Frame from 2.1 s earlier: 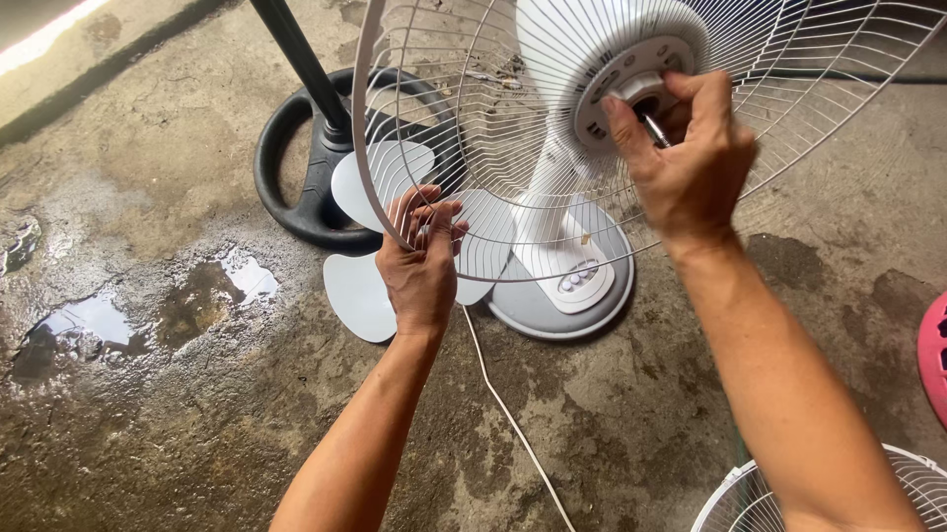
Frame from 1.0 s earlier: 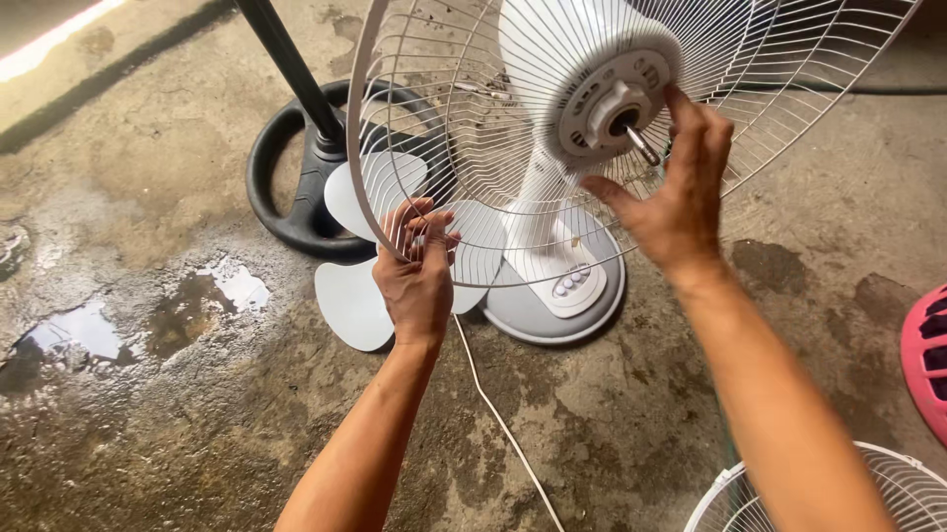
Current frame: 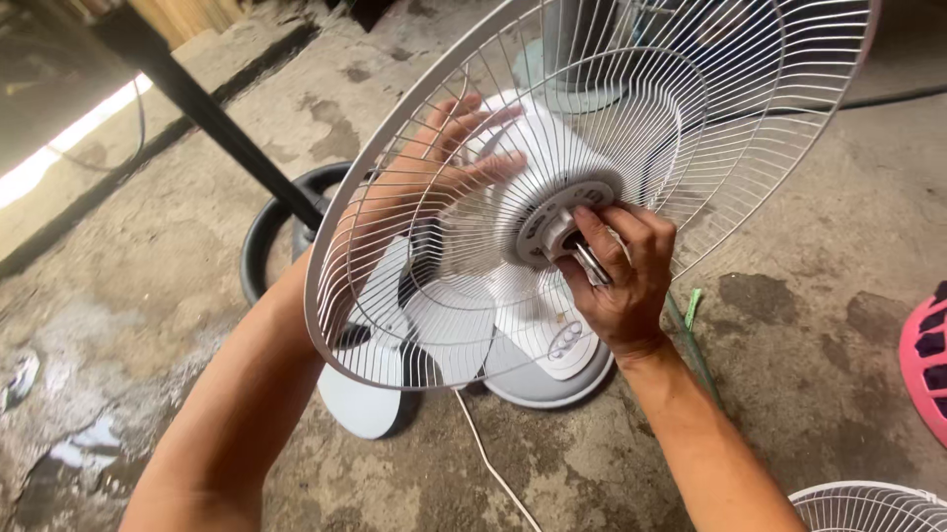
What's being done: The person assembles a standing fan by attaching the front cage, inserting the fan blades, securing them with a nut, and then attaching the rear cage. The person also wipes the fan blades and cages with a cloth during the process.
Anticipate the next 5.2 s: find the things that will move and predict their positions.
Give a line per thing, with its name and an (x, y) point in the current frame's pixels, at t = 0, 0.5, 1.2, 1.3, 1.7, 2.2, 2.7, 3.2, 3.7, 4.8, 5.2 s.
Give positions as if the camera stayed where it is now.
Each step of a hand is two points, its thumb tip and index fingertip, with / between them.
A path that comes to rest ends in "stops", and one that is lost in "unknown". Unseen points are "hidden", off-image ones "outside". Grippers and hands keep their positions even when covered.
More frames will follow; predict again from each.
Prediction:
white plastic ring lock nut: (570, 235) (584, 236) (583, 241) (584, 240) (583, 239) (587, 242) (588, 247) (590, 253) (583, 257) (588, 246) (583, 239)
left hand: (513, 172)/(506, 120) (518, 190)/(505, 135) (521, 184)/(516, 143) (519, 180)/(502, 129) (517, 177)/(491, 116) (510, 175)/(509, 105) (613, 289)/(648, 241) (546, 297)/(576, 236) (546, 298)/(582, 259) (405, 220)/(364, 161) (403, 222)/(373, 164)
right hand: (554, 253)/(580, 213) (532, 264)/(606, 241) (556, 265)/(607, 221) (555, 252)/(595, 237) (554, 252)/(581, 229) (551, 272)/(612, 245) (555, 256)/(622, 209) (547, 269)/(615, 243) (547, 298)/(612, 238) (570, 269)/(576, 240) (569, 254)/(575, 219)

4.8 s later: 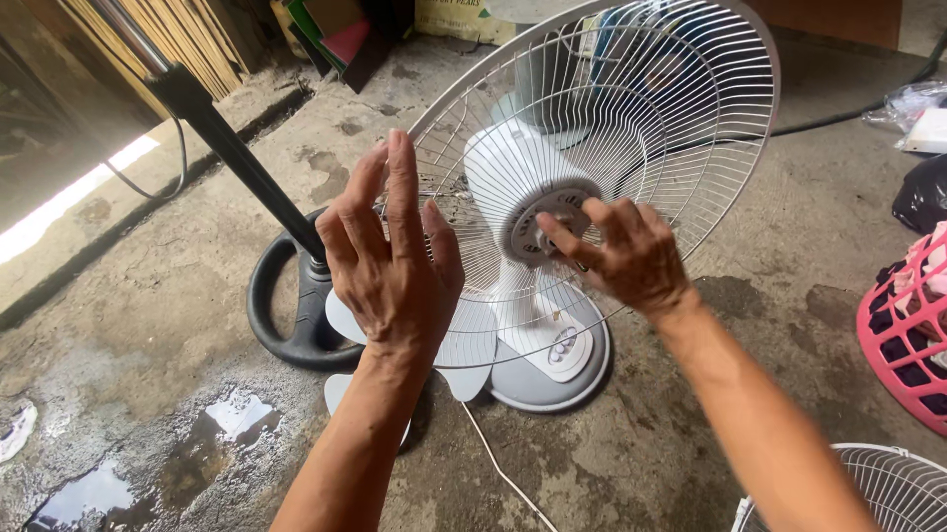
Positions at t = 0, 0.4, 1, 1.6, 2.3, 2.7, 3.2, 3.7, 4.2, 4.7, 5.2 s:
grey three-blade fan propeller: (397, 355) (397, 355) (397, 355) (397, 355) (397, 355) (397, 355) (397, 355) (398, 391) (564, 474) (733, 428) (736, 397)
white plastic ring lock nut: (561, 232) (556, 230) (552, 235) (548, 242) (537, 252) stops
white wire rear fan cage: (559, 199) (557, 194) (549, 200) (544, 209) (520, 233) stops
left hand: (417, 206)/(394, 151) (416, 206)/(401, 151) (410, 208)/(396, 147) (399, 220)/(383, 155) (464, 247)/(474, 205) (428, 431)/(438, 437) (403, 383)/(402, 330) (412, 409)/(397, 365) (596, 469)/(579, 455) (712, 411)/(736, 425) (748, 405)/(761, 371)
right hand: (549, 257)/(550, 225) (547, 247)/(548, 214) (529, 241)/(566, 219) (522, 247)/(567, 220) (525, 299)/(562, 286) (427, 427)/(441, 419) (424, 401)/(417, 379) (462, 414)/(463, 388) (784, 429)/(775, 406) outside outside

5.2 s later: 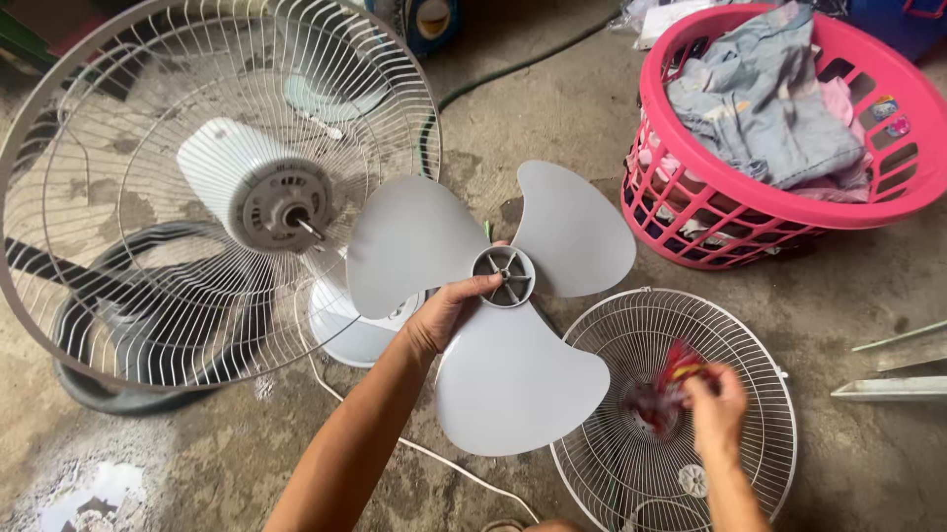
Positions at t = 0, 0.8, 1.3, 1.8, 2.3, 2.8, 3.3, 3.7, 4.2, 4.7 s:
grey three-blade fan propeller: (505, 276) (518, 290) (500, 249) (519, 198) (572, 144) (566, 224) (572, 273) (574, 303) (557, 248) (550, 224)
red patterned cloth: (666, 387) (596, 182) (670, 126) (605, 227) (606, 265) (576, 280) (606, 218) (563, 145) (628, 146) (649, 350)
left hand: (492, 278)/(508, 250) (514, 304)/(517, 305) (514, 252)/(513, 255) (514, 215)/(534, 229) (580, 227)/(501, 171) (565, 255)/(560, 189) (563, 310)/(572, 287) (565, 344)/(580, 283) (543, 281)/(535, 200) (547, 256)/(541, 198)
right hand: (689, 380)/(696, 370) (617, 204)/(618, 215) (757, 145)/(723, 86) (589, 248)/(610, 220) (599, 301)/(608, 280) (576, 305)/(597, 226) (579, 232)/(602, 156) (564, 131)/(575, 79) (610, 201)/(637, 131) (647, 328)/(660, 293)

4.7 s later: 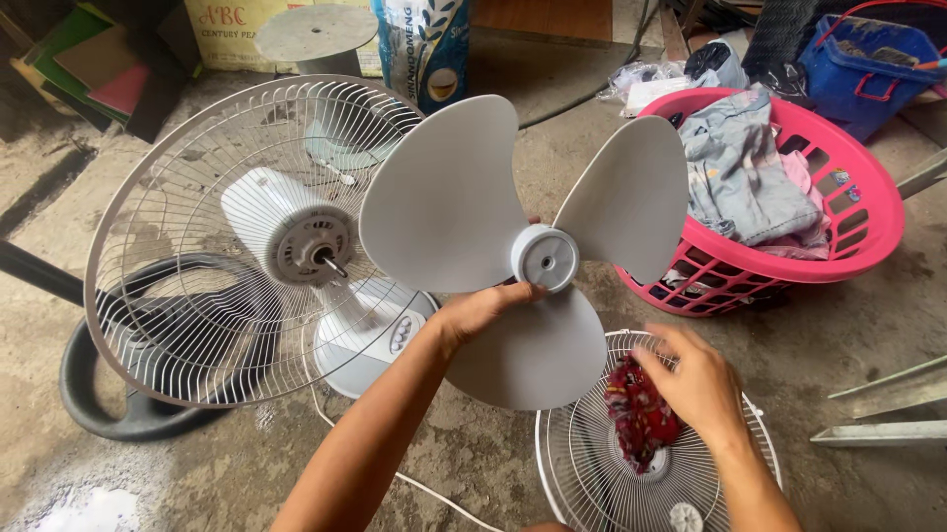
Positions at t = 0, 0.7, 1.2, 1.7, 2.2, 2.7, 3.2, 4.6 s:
grey three-blade fan propeller: (545, 259) (445, 278) (429, 283) (379, 281) (373, 272) (375, 272) (375, 273) (365, 281)
left hand: (542, 287)/(539, 237) (393, 292)/(408, 254) (363, 298)/(371, 291) (340, 280)/(351, 268) (339, 262)/(362, 266) (342, 254)/(370, 257) (349, 255)/(366, 257) (347, 262)/(362, 269)
right hand: (633, 358)/(646, 326) (455, 315)/(446, 278) (434, 314)/(428, 284) (371, 310)/(385, 264) (367, 304)/(392, 258) (368, 303)/(396, 258) (369, 304)/(394, 258) (371, 271)/(373, 267)

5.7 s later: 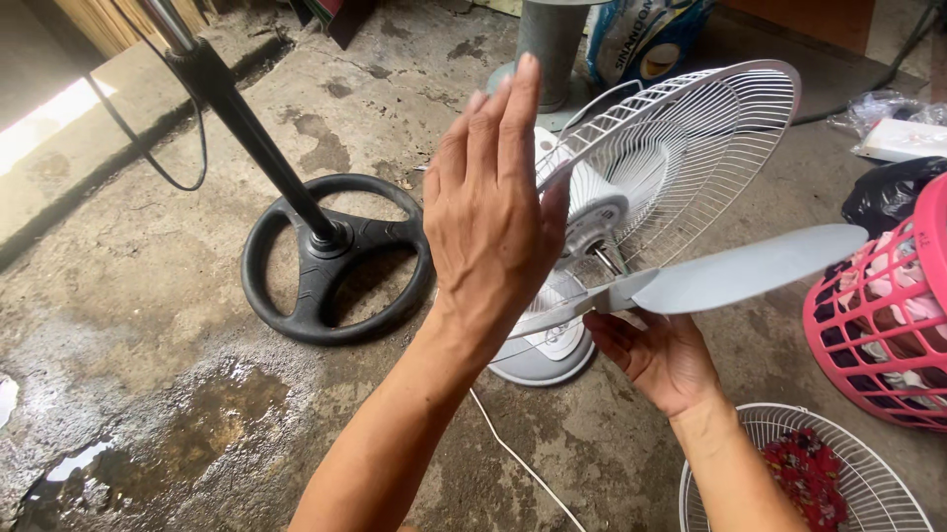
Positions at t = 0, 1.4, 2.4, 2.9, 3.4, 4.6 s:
grey three-blade fan propeller: (629, 293) (641, 247) (641, 255) (634, 257) (627, 234) (720, 290)
left hand: (551, 164)/(526, 74) (570, 205)/(619, 91) (569, 192)/(618, 93) (573, 197)/(625, 109) (583, 216)/(616, 117) (882, 513)/outside
right hand: (663, 288)/(618, 288) (692, 273)/(646, 280) (685, 289)/(645, 284) (667, 285)/(631, 292) (654, 252)/(615, 262) outside/(840, 522)

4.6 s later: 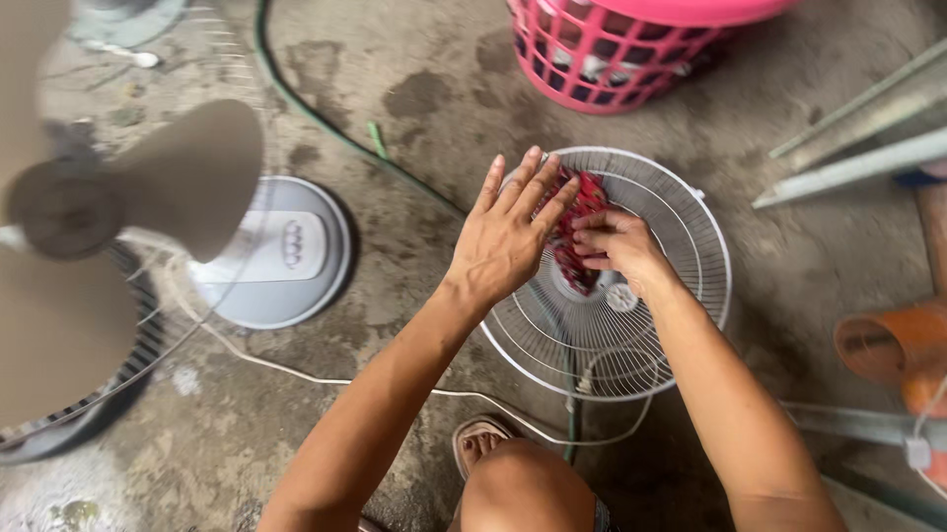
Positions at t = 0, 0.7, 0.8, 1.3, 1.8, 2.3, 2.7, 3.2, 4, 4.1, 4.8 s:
grey three-blade fan propeller: (67, 210) (67, 210) (67, 210) (5, 201) outside outside outside outside outside outside outside
white round blade cap: (621, 297) (471, 192) (383, 185) (122, 220) (76, 199) (45, 204) (76, 183) (109, 171) outside (52, 189) (65, 189)
left hand: (540, 222)/(573, 177) (413, 191)/(414, 152) (331, 191)/(319, 152) (31, 218)/outside (41, 217)/outside (49, 225)/outside (69, 225)/outside (74, 219)/outside (54, 221)/outside (54, 220)/outside (38, 222)/outside
right hand: (585, 233)/(579, 228) (467, 217)/(479, 151) (387, 213)/(398, 145) (164, 244)/(129, 169) (145, 213)/(106, 169) (125, 218)/(74, 199) (143, 201)/(119, 152) (173, 179)/(169, 146) (118, 167)/(58, 124) (169, 138)/(153, 106) (173, 120)/(168, 101)

